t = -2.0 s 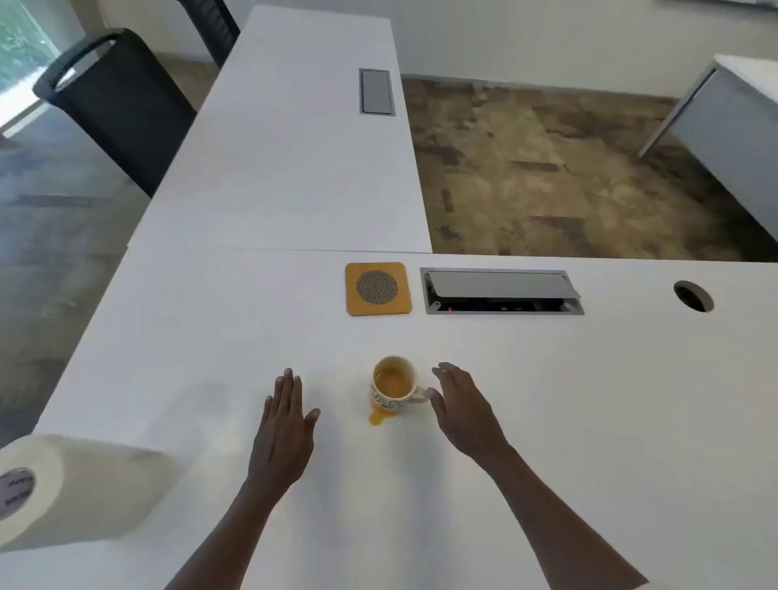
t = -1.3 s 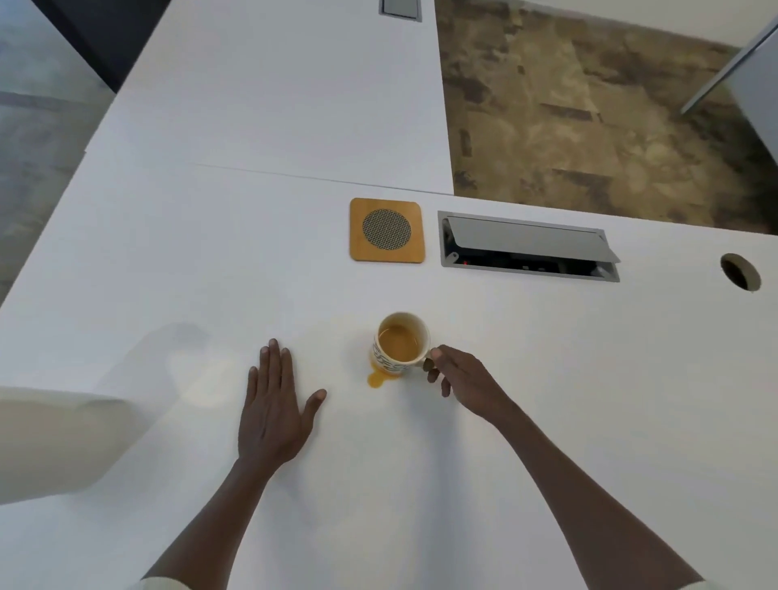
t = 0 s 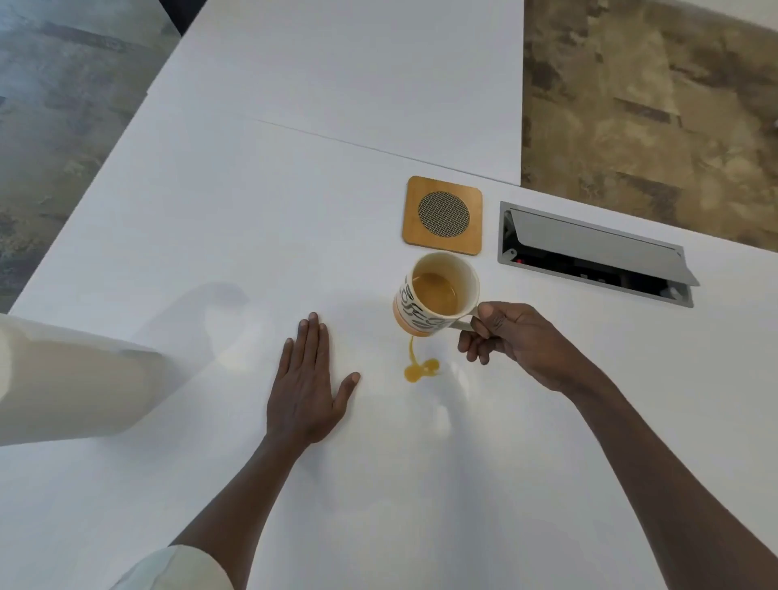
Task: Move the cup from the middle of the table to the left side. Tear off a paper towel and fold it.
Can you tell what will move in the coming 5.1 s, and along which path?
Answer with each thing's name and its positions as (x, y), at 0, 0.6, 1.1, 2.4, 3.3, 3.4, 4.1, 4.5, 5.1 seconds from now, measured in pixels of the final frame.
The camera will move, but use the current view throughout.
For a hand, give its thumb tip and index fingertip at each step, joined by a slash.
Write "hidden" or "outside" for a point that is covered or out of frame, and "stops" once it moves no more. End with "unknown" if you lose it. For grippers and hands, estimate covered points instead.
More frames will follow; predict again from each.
cream printed mug: (435, 294) (300, 226) (268, 227) (265, 240) stops
paper towel roll: (75, 382) (75, 382) (75, 382) (75, 382) (75, 382) (70, 389) (86, 378) (86, 377) (72, 401)
white paper towel sheet: hidden hidden hidden hidden hidden hidden (86, 357) (126, 391) (149, 408)
left hand: (351, 372)/(317, 326) (353, 372)/(319, 326) (353, 370)/(319, 327) (326, 368)/(299, 323) (37, 335)/outside (42, 340)/outside (59, 392)/outside (89, 385)/outside (74, 431)/outside
right hand: (480, 303)/(485, 339) (335, 235)/(339, 265) (299, 233)/(303, 260) (336, 272)/(332, 276) (73, 357)/(88, 279) (69, 357)/(84, 279) (107, 329)/(134, 352) (147, 373)/(149, 374) (217, 393)/(213, 395)

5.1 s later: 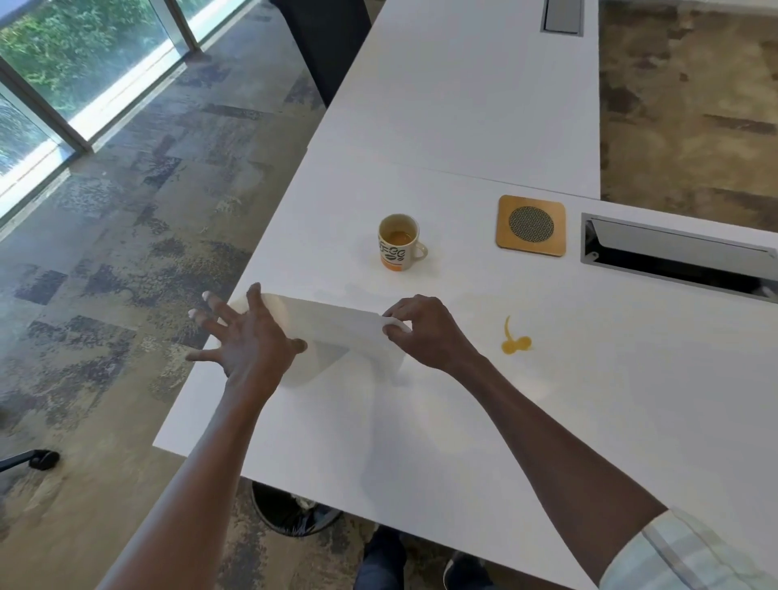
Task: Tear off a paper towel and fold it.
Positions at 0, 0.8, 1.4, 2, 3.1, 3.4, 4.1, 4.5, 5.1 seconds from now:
paper towel roll: (289, 338) (271, 343) (268, 343) (258, 339) (258, 332) (260, 334) (261, 345) stops
white paper towel sheet: (350, 333) (353, 343) (344, 352) (331, 347) (366, 383) (403, 392) (407, 355) (453, 331) (498, 367)
left hand: (303, 348)/(256, 287) (267, 370)/(260, 295) (273, 356)/(259, 300) (252, 345)/(248, 290) (247, 328)/(233, 281) (261, 338)/(246, 289) (311, 317)/(279, 276) (376, 310)/(353, 297) (439, 309)/(444, 334)
right hand: (390, 327)/(385, 331) (382, 336)/(387, 310) (308, 306)/(310, 315) (298, 302)/(296, 311) (405, 381)/(413, 368) (430, 384)/(440, 377) (450, 357)/(448, 344) (495, 351)/(490, 334) (559, 364)/(542, 352)

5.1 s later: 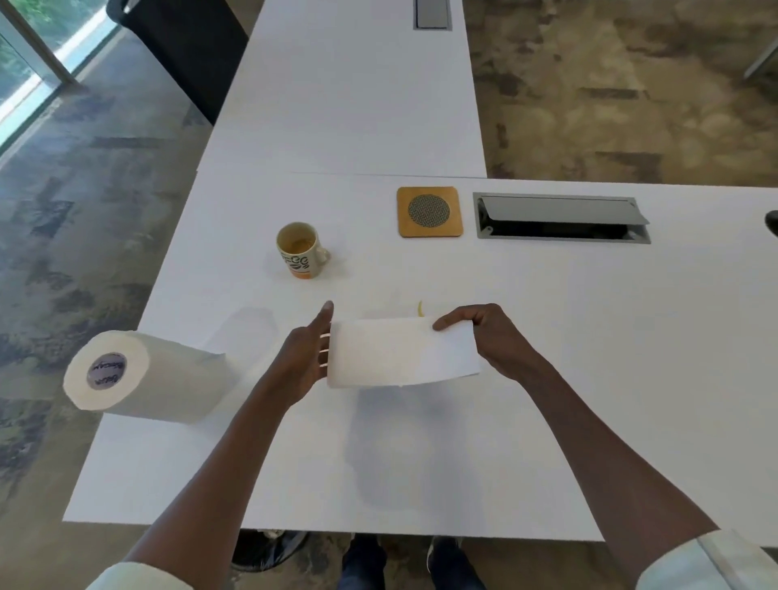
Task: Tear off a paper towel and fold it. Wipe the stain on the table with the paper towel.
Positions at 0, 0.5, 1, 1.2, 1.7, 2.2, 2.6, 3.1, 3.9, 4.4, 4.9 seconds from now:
white paper towel sheet: (401, 352) (412, 357) (423, 323) (419, 323) (416, 321) (418, 320) (409, 323) (402, 324) (442, 306) (434, 342) (418, 328)
left hand: (335, 309)/(349, 331) (365, 336)/(361, 343) (385, 321)/(376, 314) (384, 321)/(377, 311) (381, 336)/(396, 310) (390, 332)/(398, 306) (372, 329)/(367, 307) (374, 334)/(371, 315) (367, 331)/(357, 310) stops
right hand: (455, 336)/(436, 329) (453, 347)/(450, 344) (468, 318)/(466, 302) (466, 319)/(462, 306) (423, 339)/(421, 312) (410, 333)/(419, 304) (394, 324)/(444, 303) (411, 321)/(426, 300) (452, 319)/(439, 288) (449, 363)/(430, 325) (420, 347)/(399, 316)

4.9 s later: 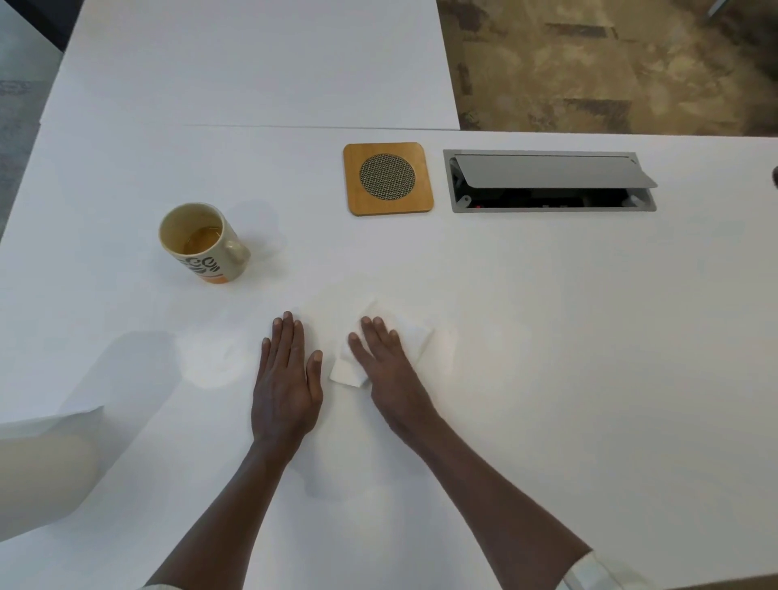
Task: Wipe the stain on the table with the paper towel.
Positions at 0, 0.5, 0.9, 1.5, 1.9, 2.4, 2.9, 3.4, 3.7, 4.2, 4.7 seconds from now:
white paper towel sheet: (383, 343) (385, 340) (408, 348) (343, 376) (419, 325) (459, 339) (320, 300) (353, 430) (429, 345) (451, 345) (332, 286)
left hand: (313, 353)/(293, 322) (311, 353)/(288, 323) (275, 362)/(240, 338) (269, 363)/(239, 338) (271, 361)/(242, 337) (270, 361)/(241, 335) (272, 362)/(244, 336) (267, 364)/(236, 334) (269, 364)/(239, 334) (269, 365)/(242, 336) (259, 363)/(239, 333)
right hand: (387, 368)/(357, 328) (366, 352)/(367, 347) (420, 366)/(395, 327) (354, 406)/(320, 368) (422, 343)/(408, 302) (464, 363)/(447, 317) (323, 307)/(304, 272) (374, 444)/(338, 411) (438, 359)/(426, 330) (460, 373)/(445, 334) (345, 303)/(327, 266)

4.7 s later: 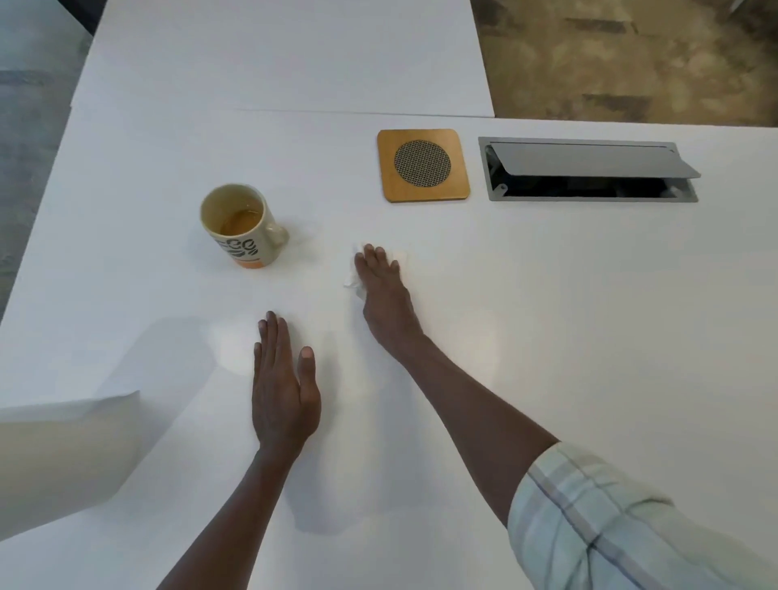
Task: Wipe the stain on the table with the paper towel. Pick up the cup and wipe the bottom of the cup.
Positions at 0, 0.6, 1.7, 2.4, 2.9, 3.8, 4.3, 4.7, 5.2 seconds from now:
cream printed mug: (241, 225) (241, 225) (241, 225) (240, 220) (233, 209) (161, 171) (154, 167) (160, 159) (154, 148)
white paper towel sheet: (368, 273) (362, 439) (368, 351) (393, 318) (384, 285) (264, 218) (264, 261) (216, 279) (227, 244)
left hand: (300, 349)/(277, 318) (290, 373)/(268, 335) (301, 280)/(279, 277) (282, 226)/(296, 227) (263, 232)/(275, 232) (160, 202)/(175, 204) (156, 196)/(173, 201) (161, 191)/(176, 193) (154, 180)/(170, 179)
right hand: (382, 290)/(364, 252) (400, 444)/(350, 415) (411, 378)/(368, 343) (402, 332)/(382, 299) (394, 299)/(375, 268) (255, 229)/(246, 232) (292, 278)/(245, 259) (241, 286)/(202, 268) (240, 247)/(209, 228)

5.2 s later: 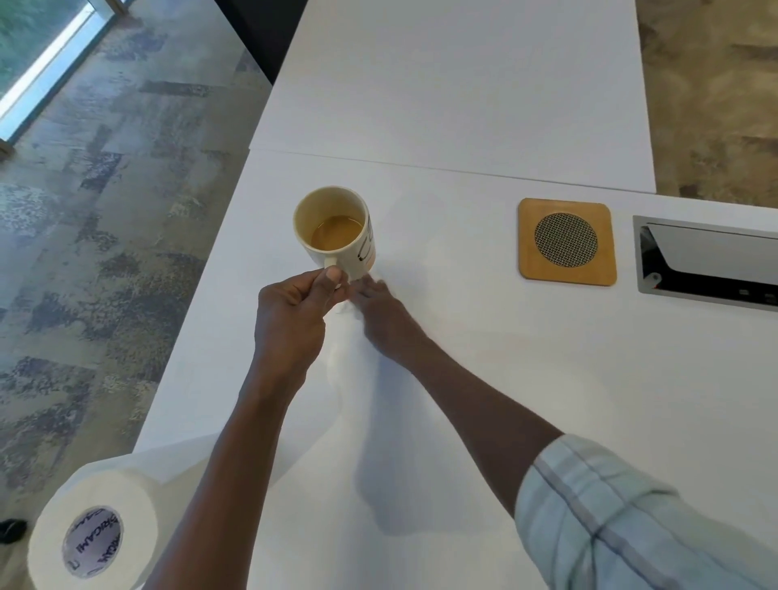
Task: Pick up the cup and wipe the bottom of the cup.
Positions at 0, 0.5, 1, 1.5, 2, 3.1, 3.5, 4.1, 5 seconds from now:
cream printed mug: (336, 232) (339, 235) (362, 247) (415, 271) (420, 296) (416, 309) (419, 314) (443, 314) (469, 295)
white paper towel sheet: (361, 299) (369, 300) (398, 418) (457, 340) (448, 313) (410, 354) (416, 353) (455, 357) (447, 345)
left hand: (335, 267)/(348, 269) (337, 270)/(349, 271) (359, 286)/(370, 289) (406, 310)/(414, 312) (401, 331)/(423, 346) (397, 340)/(419, 357) (400, 348)/(424, 365) (418, 346)/(432, 355) (448, 330)/(456, 340)
right hand: (372, 305)/(347, 282) (377, 304)/(355, 278) (430, 416)/(385, 403) (454, 350)/(448, 328) (417, 330)/(425, 290) (385, 331)/(386, 300) (381, 359)/(379, 324) (450, 365)/(431, 346) (457, 339)/(465, 311)

